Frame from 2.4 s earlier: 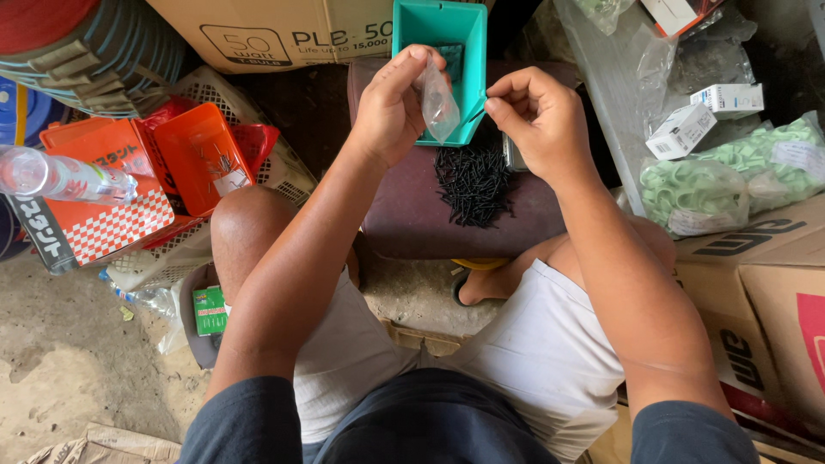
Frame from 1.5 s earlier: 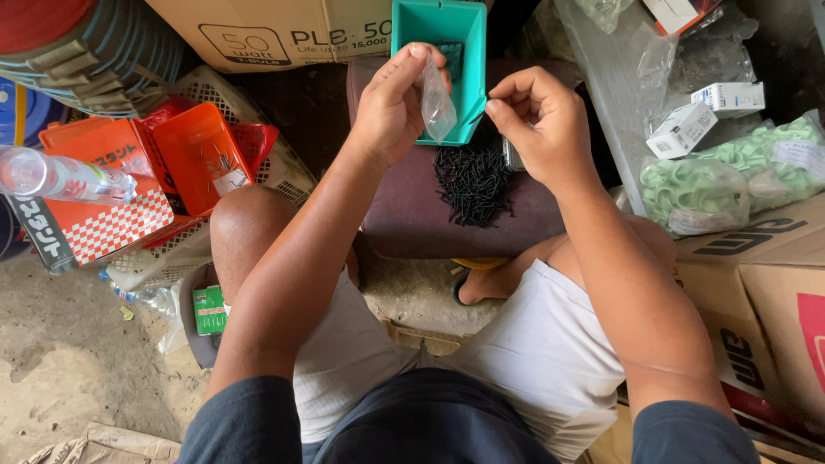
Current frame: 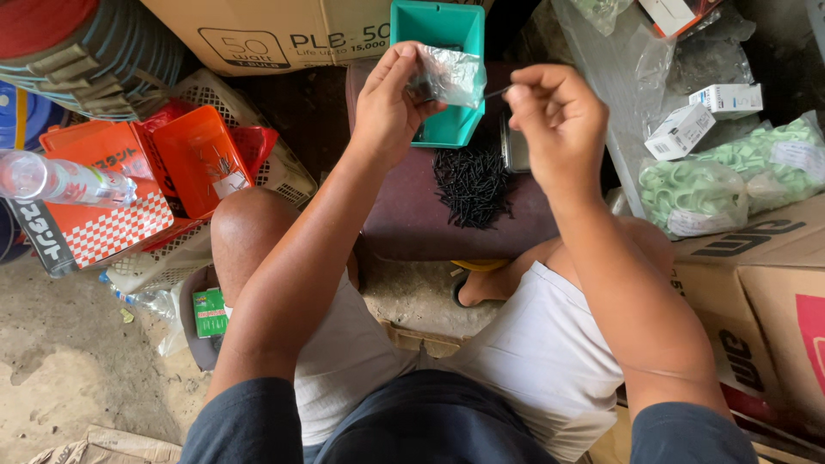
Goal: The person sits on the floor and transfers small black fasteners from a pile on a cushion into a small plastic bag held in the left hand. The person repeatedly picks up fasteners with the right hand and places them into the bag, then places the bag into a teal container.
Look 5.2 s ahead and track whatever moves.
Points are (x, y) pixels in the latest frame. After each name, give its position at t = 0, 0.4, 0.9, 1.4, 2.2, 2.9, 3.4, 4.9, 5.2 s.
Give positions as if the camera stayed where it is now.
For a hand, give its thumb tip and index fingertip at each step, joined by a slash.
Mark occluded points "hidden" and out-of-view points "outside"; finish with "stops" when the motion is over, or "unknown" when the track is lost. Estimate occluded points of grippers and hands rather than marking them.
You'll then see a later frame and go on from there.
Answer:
small clear plastic bag: (447, 76) (458, 80) (454, 82) (464, 81) (461, 84) (441, 79) (440, 70) (465, 91) (458, 85)
left hand: (410, 51)/(421, 58) (424, 59)/(438, 66) (430, 65)/(443, 70) (450, 96)/(451, 66) (426, 64)/(440, 73) (410, 61)/(419, 71) (402, 56)/(409, 65) (444, 77)/(453, 82) (437, 74)/(446, 76)
right hand: (515, 90)/(516, 81) (496, 99)/(480, 82) (469, 126)/(460, 79) (486, 112)/(480, 83) (489, 110)/(492, 112) (476, 175)/(469, 180) (465, 154)/(467, 161) (478, 105)/(464, 84) (480, 103)/(473, 76)

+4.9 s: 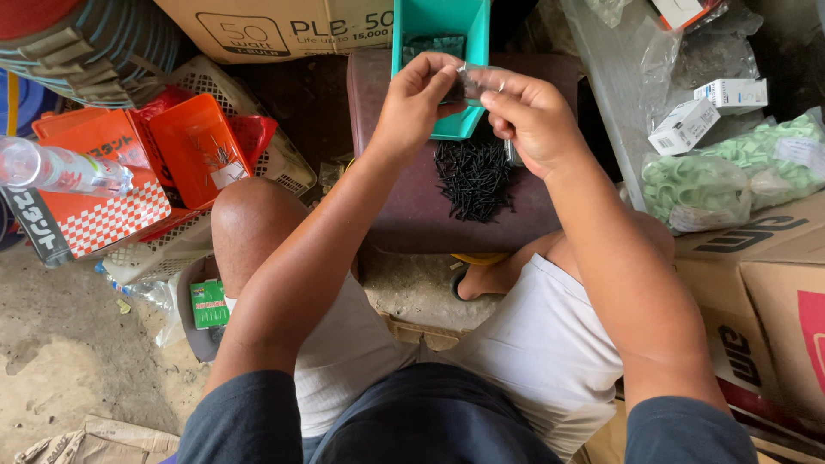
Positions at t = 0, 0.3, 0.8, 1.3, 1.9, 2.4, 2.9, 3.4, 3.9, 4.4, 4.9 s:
small clear plastic bag: (472, 82) (465, 76) (466, 75) (437, 63) (437, 67) (440, 59) (452, 65) (452, 68) (463, 72) stops
left hand: (451, 68)/(460, 73) (444, 64)/(453, 67) (437, 59)/(446, 67) (399, 49)/(405, 59) (399, 50)/(407, 60) (399, 46)/(409, 55) (419, 52)/(430, 56) (439, 64)/(440, 58) (453, 70)/(452, 69) (447, 63)/(446, 60) (436, 53)/(446, 63)
right hand: (485, 97)/(471, 75) (487, 95)/(481, 66) (480, 96)/(483, 93) (467, 152)/(467, 158) (453, 172)/(450, 171) (477, 90)/(473, 78) (504, 67)/(485, 58) (501, 66)/(474, 60) (493, 83)/(480, 55) (475, 92)/(480, 65) (473, 92)/(469, 77)

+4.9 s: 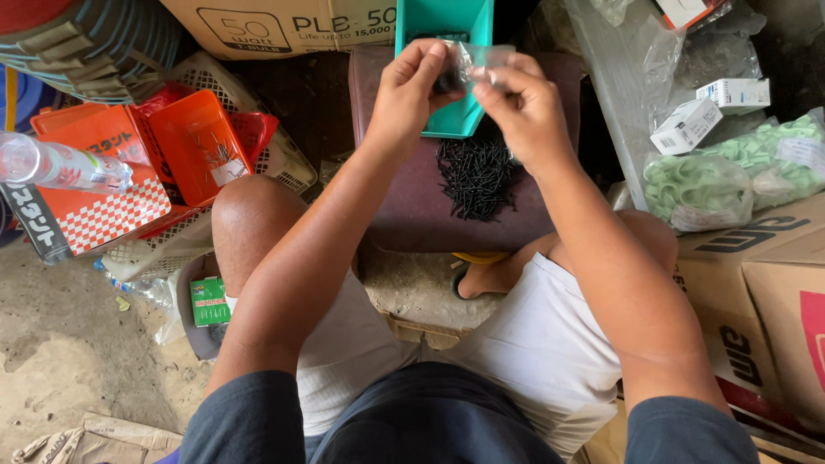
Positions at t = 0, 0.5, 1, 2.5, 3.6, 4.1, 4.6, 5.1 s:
small clear plastic bag: (469, 64) (454, 54) (441, 59) (455, 61) (462, 70) (464, 69) (458, 59) (452, 59)
left hand: (441, 49)/(451, 59) (418, 37)/(430, 46) (401, 42)/(413, 53) (417, 42)/(426, 50) (439, 54)/(452, 61) (440, 51)/(453, 60) (423, 46)/(437, 52) (415, 44)/(429, 52)
right hand: (478, 89)/(474, 73) (531, 56)/(516, 66) (479, 185)/(483, 175) (530, 55)/(531, 51) (489, 86)/(468, 64) (475, 101)/(461, 69) (520, 69)/(510, 67) (439, 175)/(443, 164)

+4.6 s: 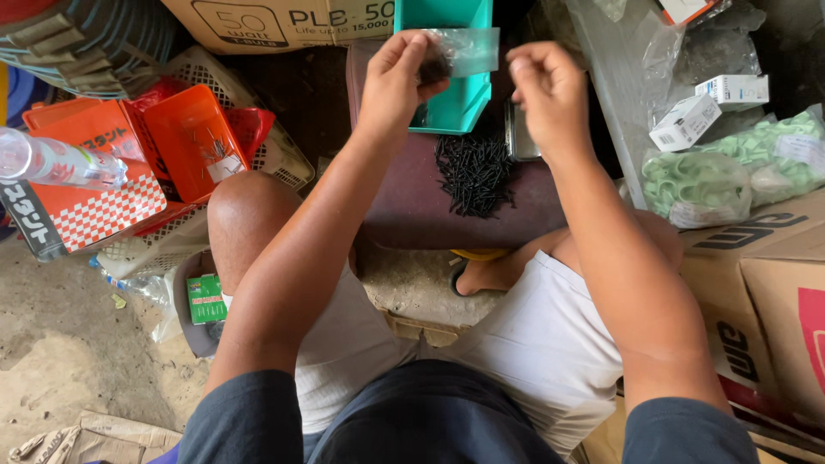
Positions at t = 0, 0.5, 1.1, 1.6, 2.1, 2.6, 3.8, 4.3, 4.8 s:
small clear plastic bag: (458, 53) (451, 53) (452, 53) (452, 51) (459, 51) (460, 54) (473, 60) (466, 63) (464, 71)
black screw: hidden hidden hidden (503, 68) (475, 47) hidden hidden hidden hidden
left hand: (422, 40)/(436, 46) (414, 38)/(428, 46) (414, 37)/(427, 47) (411, 37)/(426, 46) (421, 36)/(436, 45) (440, 49)/(443, 51) (454, 53)/(456, 58) (437, 42)/(452, 48) (438, 39)/(461, 52)
right hand: (520, 64)/(510, 61) (438, 172)/(441, 160) (455, 161)/(470, 152) (515, 53)/(521, 41) (519, 56)/(501, 39) (504, 57)/(477, 43) (476, 80)/(474, 56) (488, 76)/(490, 68) (469, 103)/(466, 61)

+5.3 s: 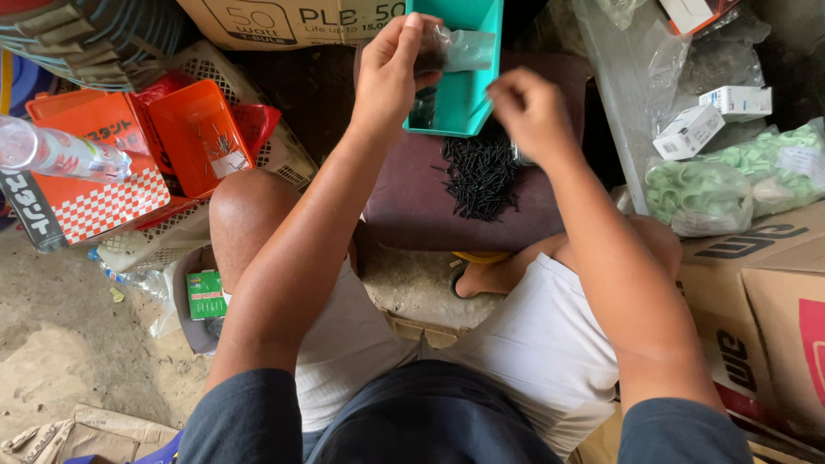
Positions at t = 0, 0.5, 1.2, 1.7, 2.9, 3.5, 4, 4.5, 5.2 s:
small clear plastic bag: (455, 49) (460, 50) (464, 43) (481, 54) (462, 44) (457, 50) (456, 47) (466, 48) (465, 58)
black screw: hidden hidden (519, 45) (500, 47) hidden hidden hidden hidden hidden
left hand: (414, 20)/(441, 29) (419, 19)/(446, 29) (421, 15)/(447, 26) (443, 29)/(464, 40) (422, 17)/(446, 26) (414, 21)/(442, 34) (413, 19)/(439, 28) (425, 21)/(450, 32) (446, 35)/(469, 47)
right hand: (493, 91)/(490, 92) (440, 173)/(444, 164) (529, 57)/(542, 44) (536, 47)/(513, 40) (501, 88)/(502, 87) (457, 171)/(453, 175) (459, 129)/(461, 133) (537, 42)/(546, 38) (494, 77)/(479, 47)

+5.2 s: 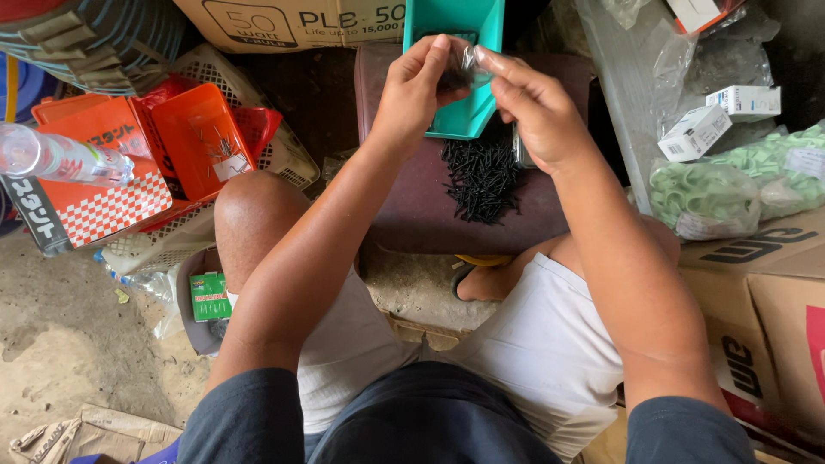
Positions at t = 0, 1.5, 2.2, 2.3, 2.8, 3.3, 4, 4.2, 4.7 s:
left hand: (445, 41)/(468, 52) (416, 28)/(441, 39) (412, 28)/(439, 39) (414, 28)/(439, 40) (416, 29)/(443, 41) (416, 25)/(442, 35) (428, 33)/(454, 44) (427, 32)/(453, 43) (432, 37)/(456, 43)
right hand: (494, 83)/(479, 52) (486, 113)/(481, 112) (460, 183)/(461, 187) (453, 186)/(456, 177) (465, 168)/(466, 170) (514, 67)/(509, 59) (519, 57)/(514, 47) (518, 60)/(496, 49) (513, 64)/(485, 54)

